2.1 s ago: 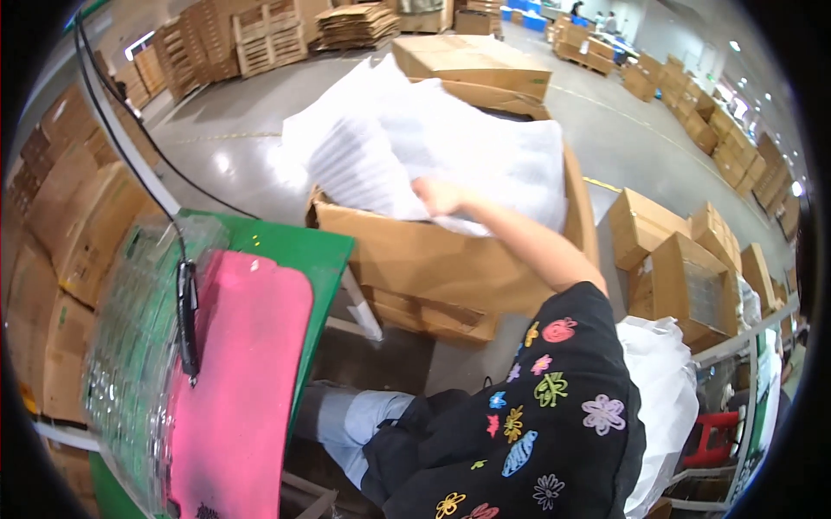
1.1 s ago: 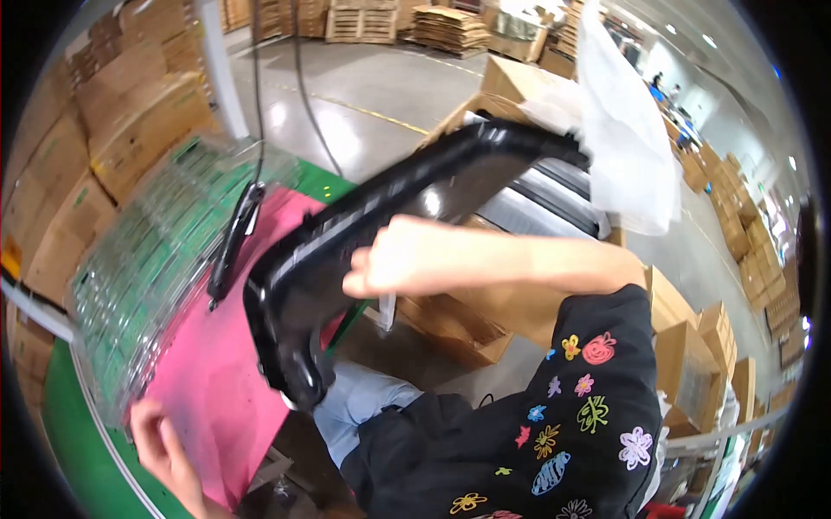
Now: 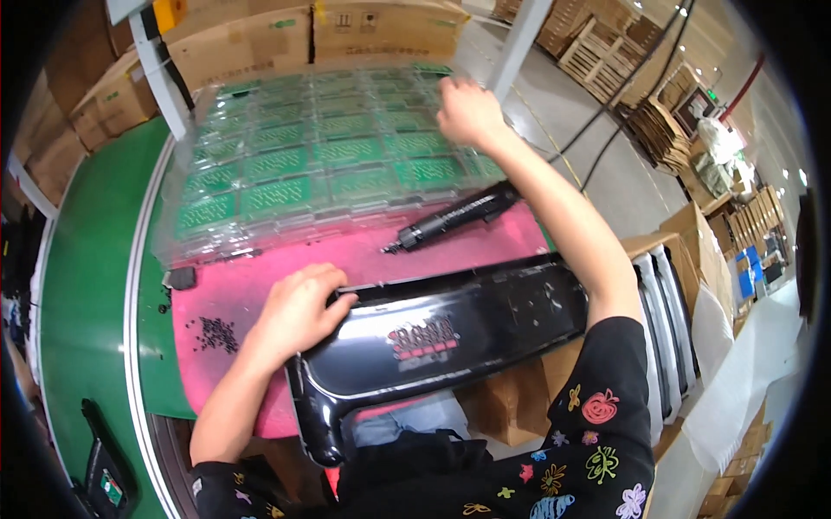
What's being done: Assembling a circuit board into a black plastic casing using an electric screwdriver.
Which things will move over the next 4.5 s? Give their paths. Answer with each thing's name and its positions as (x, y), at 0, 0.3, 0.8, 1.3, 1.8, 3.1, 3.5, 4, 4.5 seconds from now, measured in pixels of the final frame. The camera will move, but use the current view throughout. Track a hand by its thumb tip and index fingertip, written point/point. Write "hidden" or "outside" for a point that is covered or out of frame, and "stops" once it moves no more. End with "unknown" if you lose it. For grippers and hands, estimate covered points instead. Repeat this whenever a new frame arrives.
black plastic casing: (441, 335) (429, 345) (422, 338) (433, 350) (433, 350) (433, 350) (433, 350) (419, 339) (424, 341)
green circuit board: (431, 70) (429, 71) (417, 45) (364, 235) (421, 322) (417, 333) stops
black electric screwdriver: (457, 217) (457, 217) (457, 217) (457, 217) (457, 217) (457, 217) (457, 217) (467, 205) (490, 194)
left hand: (351, 299)/(340, 290) (352, 313)/(339, 303) (343, 307)/(333, 299) (315, 261)/(295, 195) (367, 349)/(379, 290) (372, 368)/(383, 312) (378, 369)/(387, 311) (395, 352)/(383, 298) (385, 332)/(377, 298)
right hand: (448, 112)/(448, 93) (452, 93)/(446, 78) (430, 65)/(426, 58) (398, 211)/(371, 203) (470, 344)/(473, 287) (464, 344)/(459, 304) (466, 345)/(458, 299) (500, 183)/(515, 162) (510, 157)/(485, 156)

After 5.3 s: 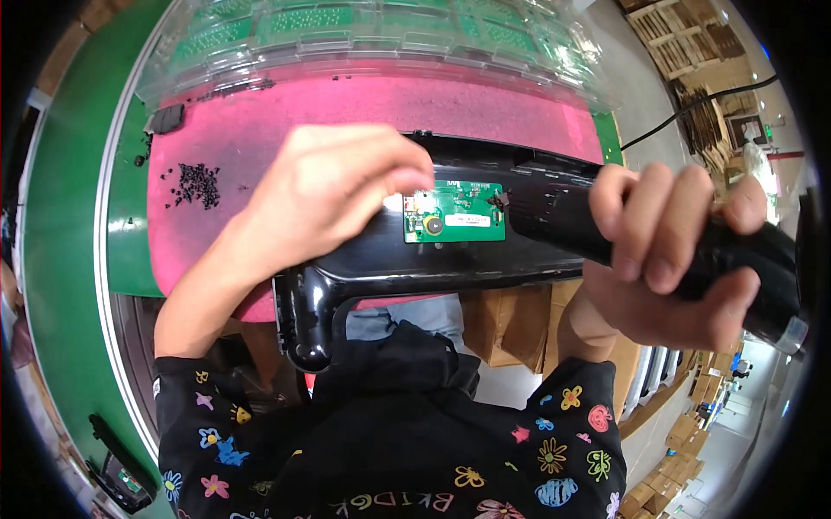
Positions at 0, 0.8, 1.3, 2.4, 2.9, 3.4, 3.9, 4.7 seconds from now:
black plastic casing: (461, 227) (461, 227) (463, 226) (466, 229) (445, 235) stops
black electric screwdriver: (643, 240) (596, 264) (630, 258) (608, 173) (564, 232) (548, 225) (563, 156) (536, 165)
bunch of small black screws: (497, 200) (444, 218) (513, 201) hidden (437, 217) (426, 217) hidden hidden
left hand: (414, 182)/(414, 174) (424, 225)/(424, 200) (415, 188)/(411, 183) (396, 221)/(393, 209) (419, 214)/(419, 192) (412, 211)/(416, 190) (408, 168)/(397, 164) (400, 185)/(395, 174)
right hand: (744, 321)/(748, 214) (701, 411)/(742, 301) (720, 373)/(742, 273) (600, 155)/(582, 118) (710, 342)/(701, 198) (608, 237)/(553, 122) (563, 142)/(527, 91) (533, 149)/(511, 98)

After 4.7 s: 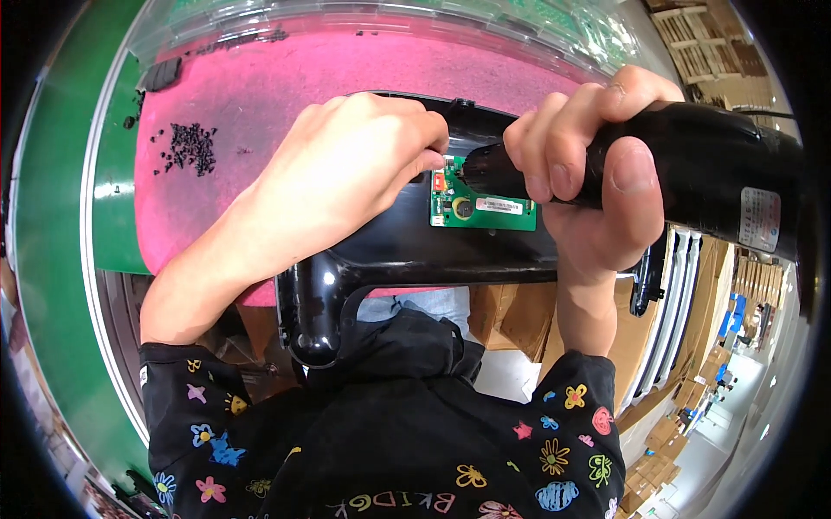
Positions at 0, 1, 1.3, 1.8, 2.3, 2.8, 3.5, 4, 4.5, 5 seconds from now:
black electric screwdriver: (623, 169) (623, 164) (627, 187) (649, 220) (653, 257) (637, 173) (629, 151) (649, 235) (649, 266) (630, 261)
bunch of small black screws: hidden hidden hidden (474, 186) (482, 210) hidden hidden (474, 200) hidden hidden
left hand: (431, 159)/(426, 146) (432, 175)/(421, 161) (433, 176)/(425, 161) (444, 178)/(451, 160) (443, 191)/(458, 183) (434, 175)/(427, 163) (429, 160)/(428, 143) (444, 197)/(447, 169) (439, 165)/(457, 150) (439, 207)/(446, 189)
right hand: (626, 150)/(599, 83) (647, 152)/(611, 85) (705, 193)/(658, 98) (752, 300)/(739, 184) (755, 367)/(777, 255) (649, 151)/(616, 92) (600, 111)/(566, 71) (771, 294)/(769, 211) (735, 293)/(709, 176) (724, 304)/(699, 191)

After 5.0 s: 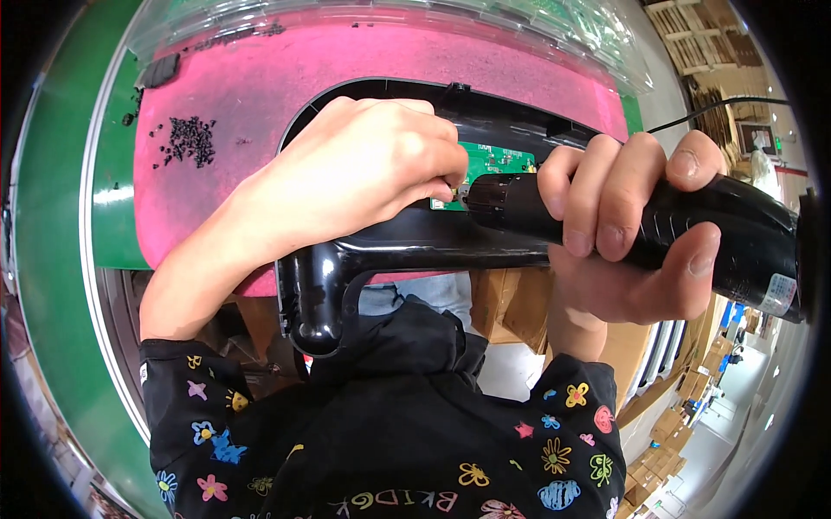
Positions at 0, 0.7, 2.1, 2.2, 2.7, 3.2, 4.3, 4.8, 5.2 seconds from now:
black plastic casing: (467, 208) (464, 207) (473, 203) (473, 203) (475, 197) (491, 200) (553, 194) (548, 229) hidden
green circuit board: (482, 176) (478, 177) (490, 176) (490, 176) (482, 181) (492, 183) (508, 204) (526, 252) (32, 184)
black electric screwdriver: (630, 223) (622, 214) (646, 252) (654, 256) (659, 208) (648, 150) (626, 95) stops
left hand: (437, 191)/(443, 172) (442, 148)/(436, 131) (452, 213)/(463, 181) (453, 230)/(478, 174) (402, 212)/(449, 147) (426, 125)/(447, 74) (420, 144)/(423, 111) (400, 156)/(394, 133) (79, 280)/(66, 242)
right hand: (727, 261)/(691, 149) (684, 224)/(641, 135) (750, 355)/(766, 256) (749, 361)/(764, 258) (689, 203)/(669, 158) (676, 122)/(650, 99) unknown

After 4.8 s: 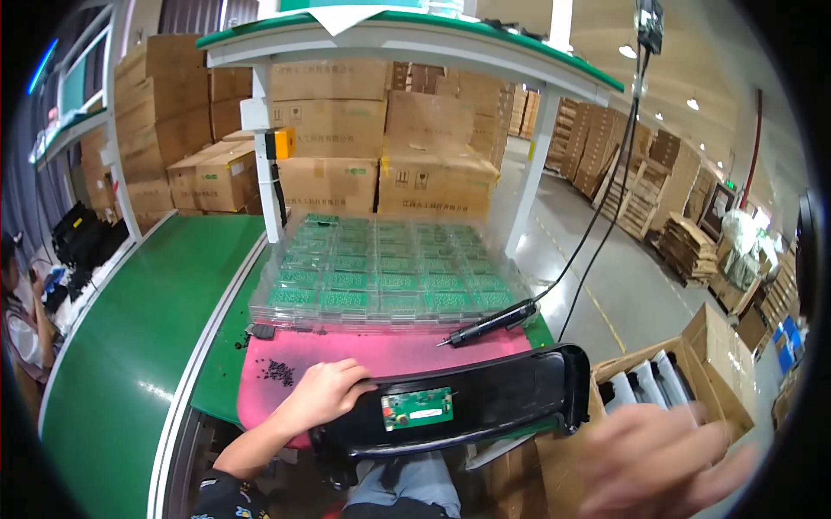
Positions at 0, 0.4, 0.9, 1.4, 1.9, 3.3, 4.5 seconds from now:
black plastic casing: (448, 409) (190, 306) (115, 431) stops
black plastic casing: hidden hidden (668, 440) (668, 440) (651, 439) (404, 378) (403, 397)
green circuit board: (417, 409) (198, 340) hidden hidden hidden (118, 437) (118, 437)
green circuit board: (319, 222) (319, 222) (319, 222) (319, 222) (319, 222) (319, 222) (308, 247)
left hand: (367, 387)/(365, 379) (190, 400)/(180, 380) (153, 374)/(147, 369) (254, 336)/(254, 305) (338, 380)/(343, 375) (321, 400)/(314, 366) (359, 381)/(365, 358)
right hand: outside/(696, 501) outside (641, 387)/(650, 370) (608, 444)/(631, 429) (633, 449)/(651, 444) (435, 433)/(411, 397) (358, 239)/(345, 232)

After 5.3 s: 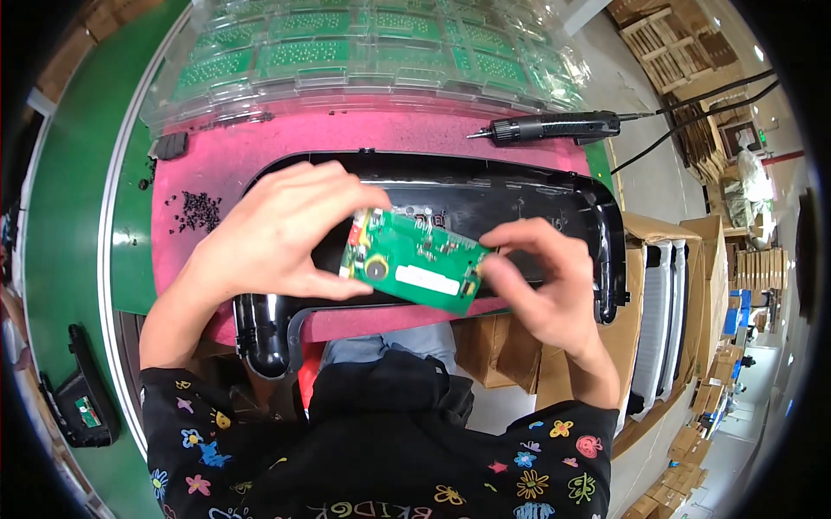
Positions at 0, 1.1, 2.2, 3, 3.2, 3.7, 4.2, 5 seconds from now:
black plastic casing: (435, 234) (435, 234) (440, 236) (392, 243) stops
green circuit board: (415, 261) (411, 225) (412, 226) (393, 226) stops
black electric screwdriver: (552, 127) (552, 127) (558, 129) (514, 129) (518, 149) (532, 206) (572, 279) (545, 296)
left hand: (353, 280)/(375, 203) (346, 267)/(371, 194) (362, 274)/(376, 172) (365, 219)/(354, 176) (372, 218)/(354, 192) (370, 227)/(360, 208) (377, 240)/(375, 218) (371, 252)/(375, 229)
right hand: (484, 268)/(488, 236) (457, 260)/(466, 206) (594, 119)/(603, 107) (609, 109)/(547, 56) (610, 145)/(556, 58) (637, 201)/(584, 94) (702, 337)/(718, 261) (635, 406)/(697, 277)

